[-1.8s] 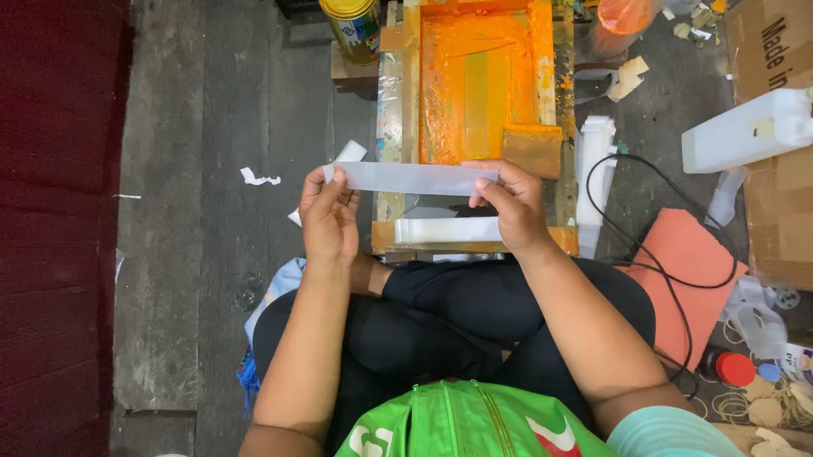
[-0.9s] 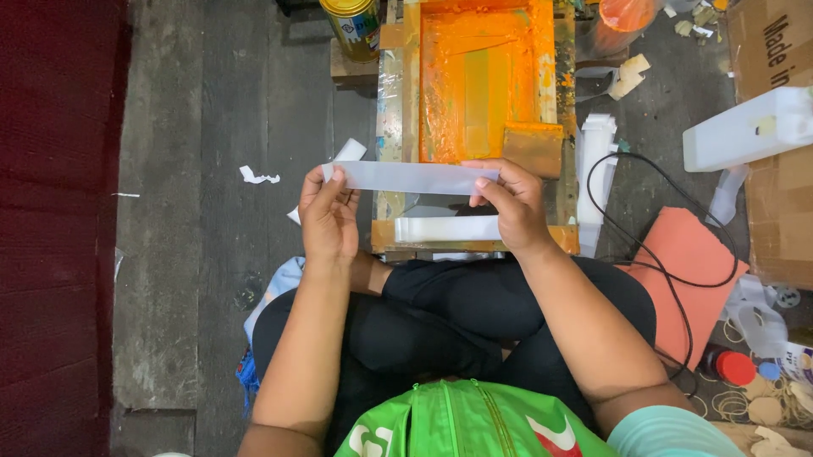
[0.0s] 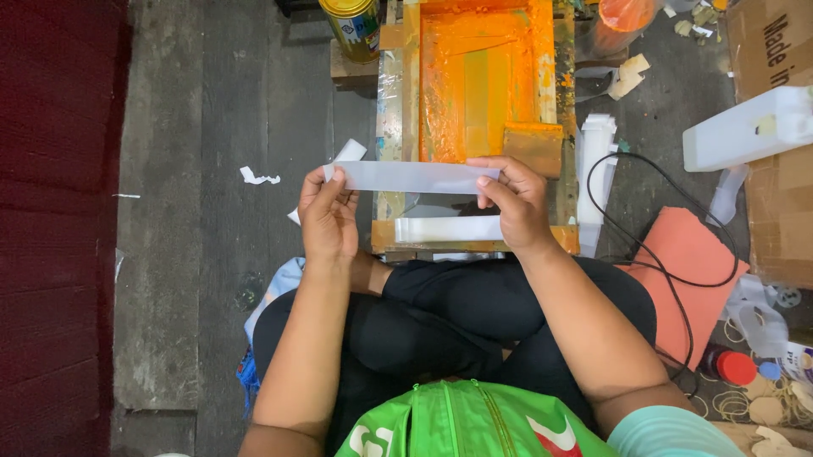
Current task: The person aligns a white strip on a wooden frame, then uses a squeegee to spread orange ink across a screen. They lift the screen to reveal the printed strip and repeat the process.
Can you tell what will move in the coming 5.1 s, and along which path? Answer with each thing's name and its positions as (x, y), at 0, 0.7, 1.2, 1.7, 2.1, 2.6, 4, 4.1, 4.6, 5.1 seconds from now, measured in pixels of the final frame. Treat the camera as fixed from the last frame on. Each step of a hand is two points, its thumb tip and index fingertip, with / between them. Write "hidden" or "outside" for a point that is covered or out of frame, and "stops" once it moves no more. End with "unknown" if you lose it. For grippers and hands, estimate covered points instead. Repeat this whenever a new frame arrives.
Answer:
translucent white plastic strip: (413, 176) (416, 176) (417, 174) (407, 174) (387, 193) (386, 209) (409, 189) (413, 186) (425, 175) (430, 171)
left hand: (339, 172)/(329, 173) (341, 173)/(331, 171) (339, 173)/(328, 169) (334, 175)/(351, 144) (393, 192)/(402, 155) (435, 206)/(440, 181) (405, 191)/(413, 171) (399, 190)/(409, 169) (374, 179)/(388, 161) (365, 178)/(375, 157)
right hand: (480, 180)/(470, 160) (487, 175)/(478, 157) (489, 174)/(479, 155) (484, 177)/(472, 159) (453, 196)/(441, 176) (438, 208)/(424, 192) (480, 183)/(469, 165) (485, 180)/(473, 163) (501, 172)/(489, 153) (506, 166)/(496, 151)

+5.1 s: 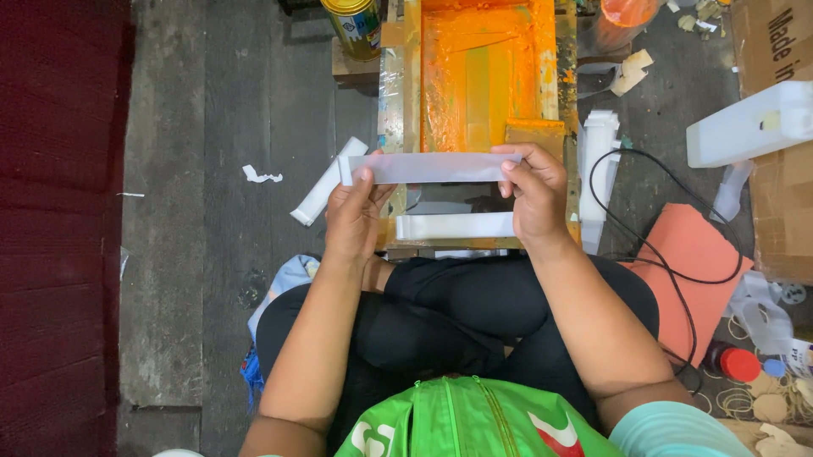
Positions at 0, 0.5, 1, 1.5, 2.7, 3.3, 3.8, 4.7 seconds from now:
translucent white plastic strip: (431, 168) (432, 168) (434, 165) (446, 177) (477, 181) (451, 161) (477, 186) (493, 208)
left hand: (366, 175)/(376, 155) (368, 175)/(366, 154) (373, 175)/(366, 157) (386, 181)/(377, 161) (474, 251)/(474, 237) (454, 235)/(456, 222) (470, 255)/(473, 244) (471, 276)/(477, 264)
right hand: (506, 162)/(496, 147) (507, 162)/(497, 147) (505, 165)/(495, 145) (464, 188)/(468, 188) (478, 172)/(481, 174) (444, 201)/(445, 181) (470, 170)/(465, 165) (508, 150)/(503, 155)

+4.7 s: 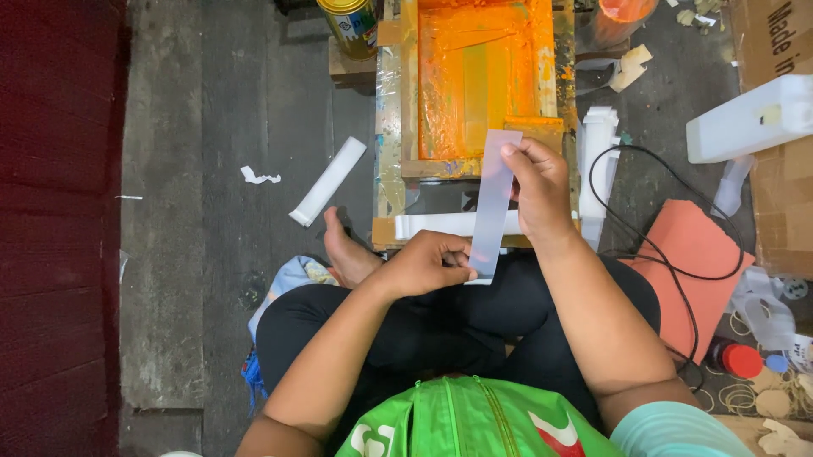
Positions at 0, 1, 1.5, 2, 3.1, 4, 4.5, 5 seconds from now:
translucent white plastic strip: (492, 207) (453, 226) (438, 214) (460, 201) (492, 184) (497, 173) (486, 173) (453, 173)
left hand: (471, 276)/(476, 263) (453, 214)/(478, 217) (437, 200)/(456, 215) (458, 217)/(476, 226) (481, 256)/(493, 260) (467, 250)/(470, 249) (434, 234)/(439, 236) (391, 212)/(393, 210)
right hand: (506, 148)/(501, 154) (467, 173)/(463, 178) (449, 191)/(452, 198) (469, 168)/(473, 174) (508, 143)/(506, 152) (528, 135)/(531, 137) (531, 139)/(531, 137) (507, 155)/(514, 156)

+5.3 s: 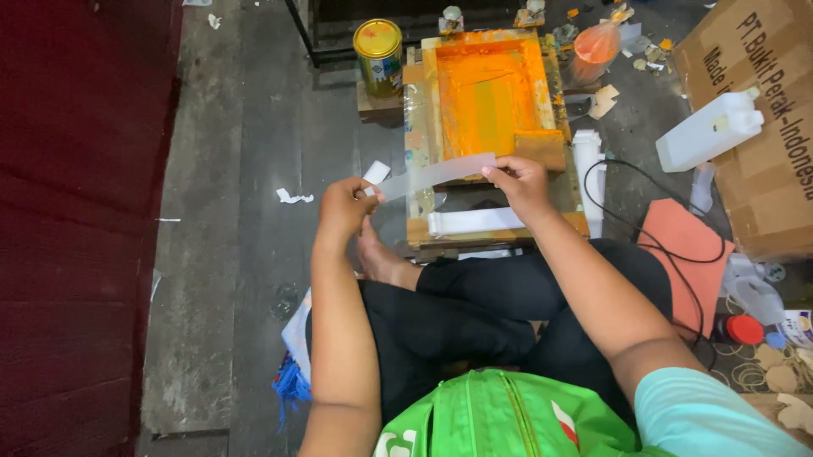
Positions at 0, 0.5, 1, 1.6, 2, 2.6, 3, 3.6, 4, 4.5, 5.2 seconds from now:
translucent white plastic strip: (428, 175) (350, 158) (337, 164) (350, 179) (348, 180) (352, 184) stops
left hand: (376, 199)/(375, 194) (310, 198)/(312, 191) (300, 203)/(293, 187) (324, 199)/(320, 200) (329, 202)/(321, 203) (329, 215)/(325, 216) (335, 216)/(318, 212) (335, 217)/(322, 208) stops
right hand: (484, 171)/(487, 172) (408, 152)/(407, 146) (364, 124)/(357, 118) (369, 141)/(366, 142) (379, 150)/(373, 148) (375, 161)/(379, 156) (380, 159)/(373, 144) (376, 160)/(365, 141) (374, 160)/(365, 145) (371, 164)/(365, 154) (369, 165)/(365, 155)

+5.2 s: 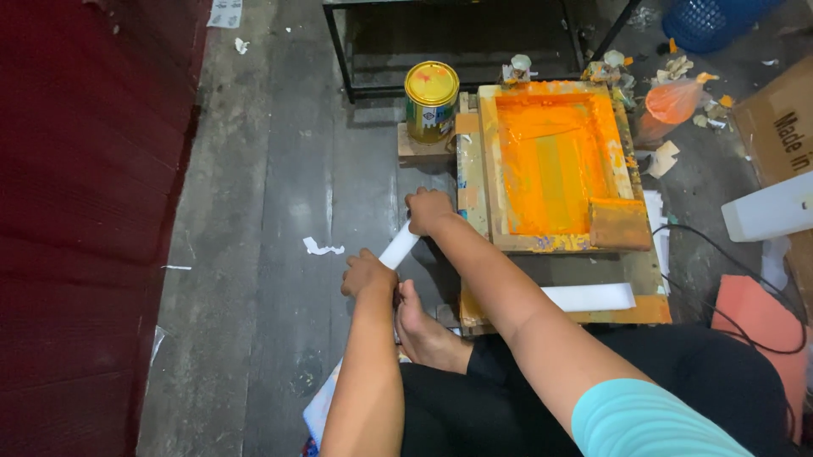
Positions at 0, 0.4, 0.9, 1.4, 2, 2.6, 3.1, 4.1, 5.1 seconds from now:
translucent white plastic strip: hidden hidden hidden hidden (549, 298) (534, 296) stops
left hand: (386, 275)/(367, 263) (389, 274)/(371, 257) (403, 263)/(373, 252) (527, 307)/(514, 258) (537, 326)/(527, 268) (524, 315)/(511, 282) (517, 311)/(506, 282) stops
right hand: (419, 220)/(413, 207) (409, 210)/(399, 190) (511, 287)/(500, 271) (614, 274)/(620, 240) (574, 297)/(564, 267) (559, 300)/(549, 276) (563, 294)/(552, 277) (561, 298)/(555, 281) (560, 301)/(549, 276)

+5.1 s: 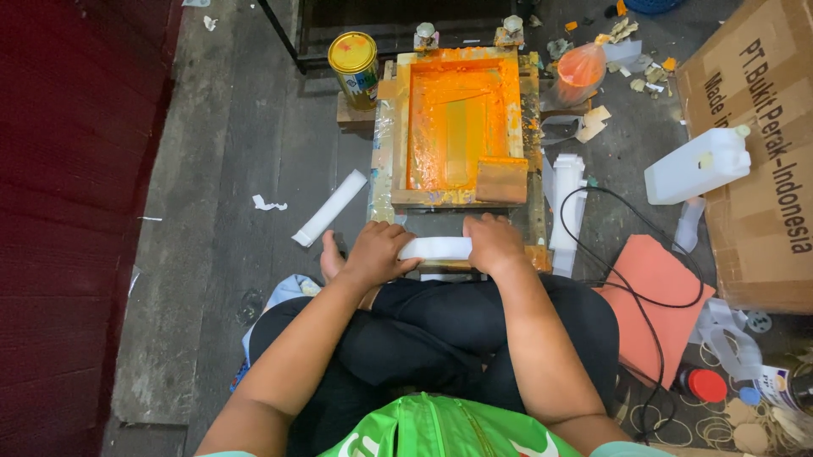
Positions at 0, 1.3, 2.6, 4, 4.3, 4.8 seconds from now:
translucent white plastic strip: (436, 245) (435, 247) (439, 232) (435, 185) (447, 198) (456, 220)
left hand: (420, 260)/(413, 237) (417, 262)/(413, 237) (414, 247)/(406, 218) (369, 197)/(376, 199) (383, 206)/(391, 207) (417, 225)/(420, 225)
right hand: (475, 258)/(470, 234) (477, 253)/(475, 241) (472, 247)/(473, 222) (460, 199)/(450, 158) (431, 207)/(435, 154) (417, 224)/(412, 175)

